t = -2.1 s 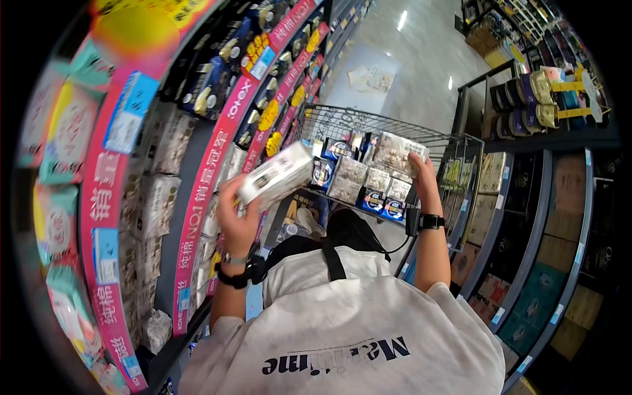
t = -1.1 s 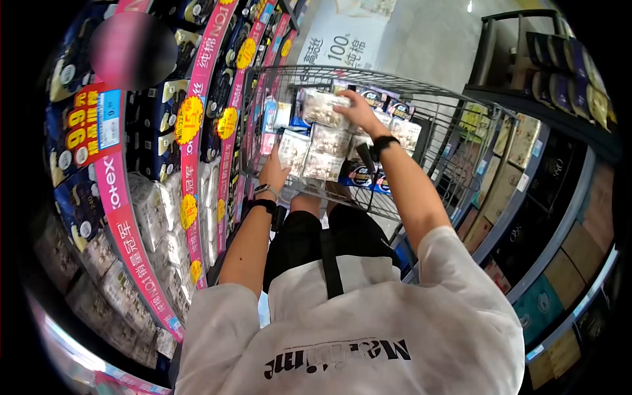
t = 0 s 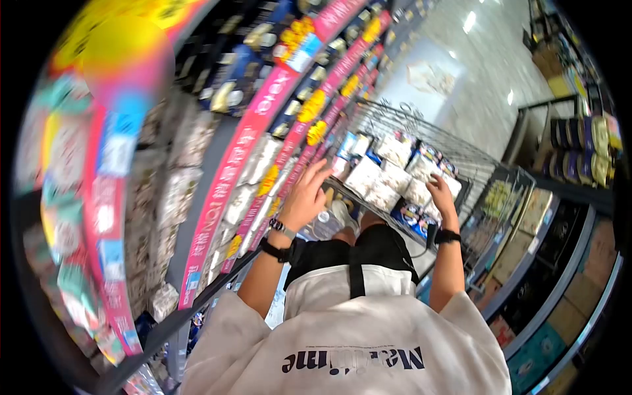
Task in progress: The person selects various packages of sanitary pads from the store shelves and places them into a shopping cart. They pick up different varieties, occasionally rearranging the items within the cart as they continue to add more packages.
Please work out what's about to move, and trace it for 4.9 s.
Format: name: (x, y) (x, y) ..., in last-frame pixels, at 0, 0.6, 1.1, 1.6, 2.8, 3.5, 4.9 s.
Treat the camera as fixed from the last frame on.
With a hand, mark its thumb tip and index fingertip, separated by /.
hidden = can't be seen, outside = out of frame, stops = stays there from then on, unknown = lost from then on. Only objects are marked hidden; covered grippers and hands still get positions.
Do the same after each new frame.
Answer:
wire shopping cart: (420, 188) (420, 188) (420, 188) (420, 188) (467, 121) (472, 100) (477, 84)
left hand: (321, 188)/(329, 168) (236, 241)/(234, 224) (231, 282)/(229, 272) outside (303, 227)/(318, 203) (382, 57)/(384, 27) (247, 158)/(193, 156)
right hand: (425, 181)/(430, 170) (352, 166)/(346, 141) (442, 148)/(466, 122) (425, 185)/(424, 165) (459, 171)/(463, 170) (468, 134)/(462, 129) (284, 26)/outside

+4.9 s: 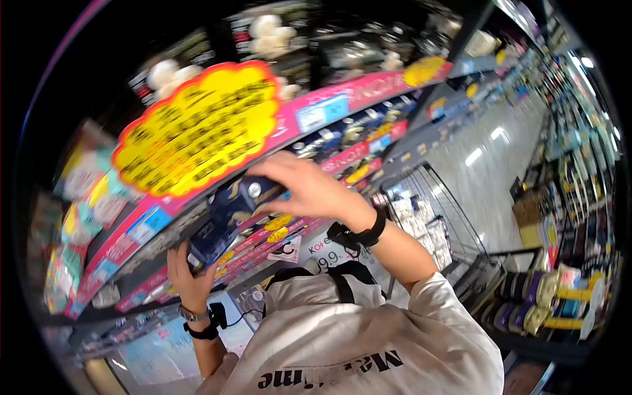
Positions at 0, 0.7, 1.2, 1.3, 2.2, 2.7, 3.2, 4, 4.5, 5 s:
navy pad pack: (212, 240) (421, 221) (429, 253) (423, 259) stops
navy pad pack: (247, 196) (455, 221) (426, 273) (424, 274) stops
navy pad pack: hidden hidden hidden hidden hidden hidden (378, 132) (479, 144) (461, 199) (447, 210)
navy pad pack: hidden hidden hidden hidden hidden hidden (354, 129) (439, 176) (438, 232) (413, 239)
left hand: (215, 257)/(183, 238) (408, 229)/(420, 207) (428, 252)/(427, 249) (419, 258)/(422, 256) (422, 232)/(429, 226) (362, 163)/(368, 151) (311, 166)/(300, 145) (381, 193)/(392, 169) (422, 199)/(424, 189) (405, 207)/(409, 195)
right hand: (267, 205)/(252, 172) (454, 228)/(460, 216) (431, 275)/(430, 270) (429, 275)/(428, 270) (440, 262)/(439, 265) (425, 180)/(424, 155) (366, 136)/(359, 113) (444, 184)/(446, 165) (444, 231)/(445, 231) (420, 238)/(424, 232)

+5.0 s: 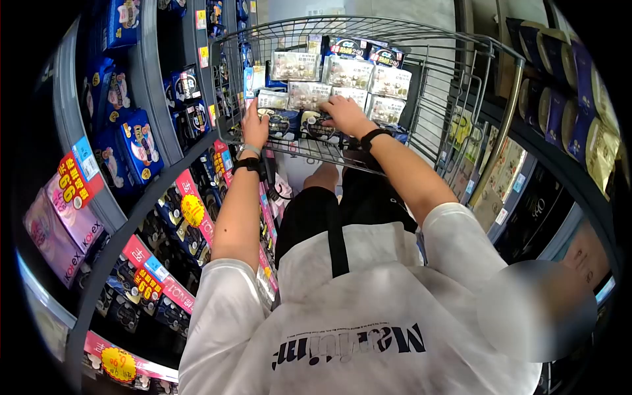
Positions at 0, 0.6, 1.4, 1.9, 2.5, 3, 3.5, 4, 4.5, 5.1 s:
navy pad pack: hidden hidden (146, 324) (152, 340) (160, 358) (187, 382) (323, 152) (365, 96) (371, 89) (355, 86)
navy pad pack: (121, 297) (121, 297) (121, 297) (131, 301) (146, 345) (277, 272) (397, 128) (395, 110) (395, 106) (414, 98)
left hand: (265, 114)/(254, 94) (256, 128)/(242, 102) (171, 328)/(161, 328) (156, 309)/(142, 314) (173, 338)/(163, 342) (190, 334)/(182, 342) (304, 131)/(304, 112) (342, 96)/(341, 83) (353, 103)/(355, 80) (251, 116)/(240, 97)
right hand: (324, 120)/(323, 104) (351, 83)/(348, 77) (156, 285)/(139, 286) (130, 297)/(120, 304) (144, 339)/(124, 341) (324, 233)/(316, 205) (398, 122)/(398, 104) (392, 105)/(391, 93) (394, 105)/(393, 92) (477, 62)/(481, 36)

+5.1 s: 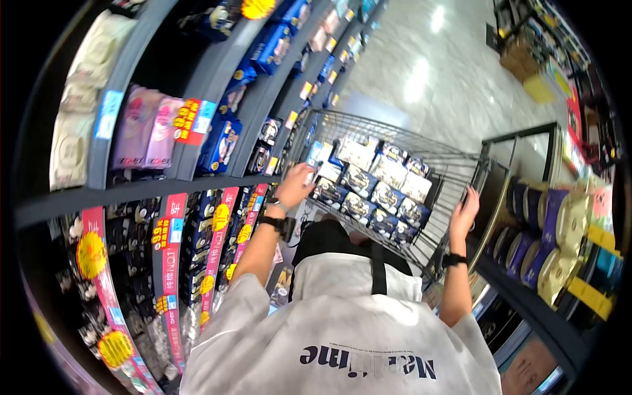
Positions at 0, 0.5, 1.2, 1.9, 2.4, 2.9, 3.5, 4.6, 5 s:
wire shopping cart: (395, 188) (397, 170) (411, 140) (428, 116) (428, 108) (421, 94) (432, 106) stops
pink Kotex pad pack: (164, 131) (164, 131) (164, 131) (164, 131) (164, 131) (164, 131) (164, 131) (182, 111) (285, 26)
left hand: (313, 183)/(313, 167) (268, 191)/(267, 179) (265, 151)/(269, 140) (295, 149)/(297, 136) (310, 159)/(310, 147) (235, 154)/(227, 139) (143, 160)/(120, 171) (199, 140)/(167, 150) (279, 53)/(247, 39)
right hand: (461, 202)/(468, 185) (468, 229)/(484, 218) (457, 196)/(463, 202) (469, 165)/(474, 175) (479, 150)/(482, 159) (460, 113)/(471, 97) (180, 93)/(168, 75) (185, 92)/(181, 54) (306, 27)/outside

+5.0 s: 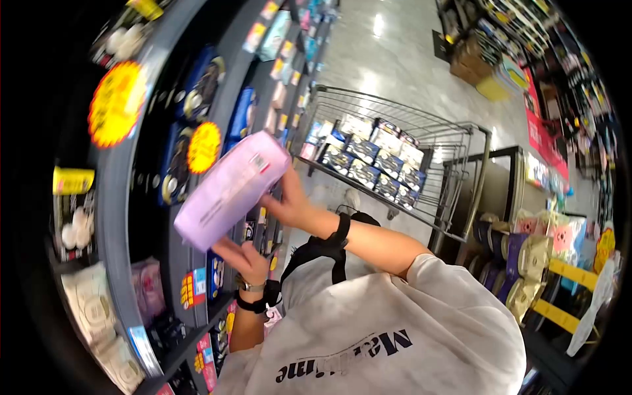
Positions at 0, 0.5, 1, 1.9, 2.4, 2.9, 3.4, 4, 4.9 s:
wire shopping cart: (390, 158) (390, 158) (390, 158) (390, 158) (390, 158) (390, 158) (390, 158) (380, 153) (394, 139)
pink Kotex pad pack: (233, 190) (400, 104) (420, 137) (380, 136) stops
pink Kotex pad pack: hidden (388, 127) (414, 160) (410, 161) (411, 158) (401, 157) (406, 155) (415, 137) (415, 137)
left hand: (242, 235)/(204, 227) (390, 132)/(375, 104) (419, 148)/(404, 131) (371, 140)/(362, 130) (365, 140)/(358, 131) (325, 139)/(323, 128) (261, 200)/(261, 192) (211, 267)/(211, 258) (254, 224)/(251, 228)
right hand: (257, 197)/(267, 145) (409, 119)/(420, 111) (427, 138)/(431, 139) (388, 140)/(392, 149) (411, 136)/(415, 133) (410, 159)/(413, 140) (408, 158)/(415, 136) (377, 202)/(380, 194) (388, 179)/(394, 179)

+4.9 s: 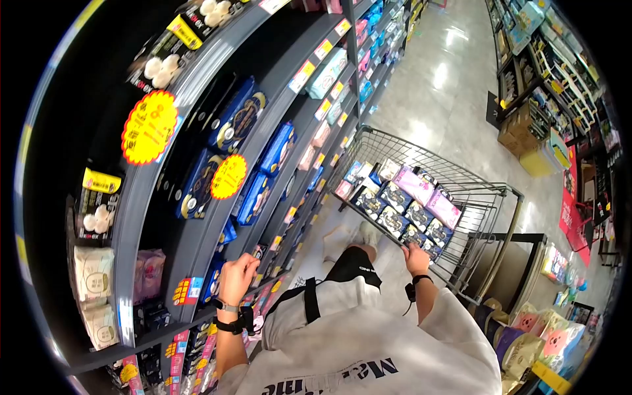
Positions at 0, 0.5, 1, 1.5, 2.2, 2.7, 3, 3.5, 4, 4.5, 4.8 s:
wire shopping cart: (420, 207) (430, 179) stops
long navy overnight pad pack: (199, 184) (199, 184) (199, 184) (199, 184) (191, 201) (259, 181) (311, 172) (425, 165) (447, 221) (439, 223) (445, 223)
long navy overnight pad pack: hidden hidden hidden hidden hidden hidden (206, 209) (333, 158) (418, 183) (416, 192) (417, 199)
left hand: (257, 259)/(254, 260) (277, 217)/(273, 221) (217, 238)/(216, 238) (177, 188)/(167, 187) (165, 206)/(163, 203) (178, 219)/(171, 211) (197, 231)/(176, 223) (313, 179)/(294, 148) (410, 165)/(405, 160) (408, 172)/(407, 167) (405, 188)/(406, 174)
right hand: (403, 245)/(410, 246) (422, 227)/(419, 221) (381, 179)/(381, 176) (198, 174)/(183, 164) (208, 176)/(185, 171) (288, 173)/(268, 153) (336, 178)/(331, 150) (439, 161)/(444, 150) (460, 215)/(459, 212) (456, 219)/(453, 219) (458, 217)/(457, 215)

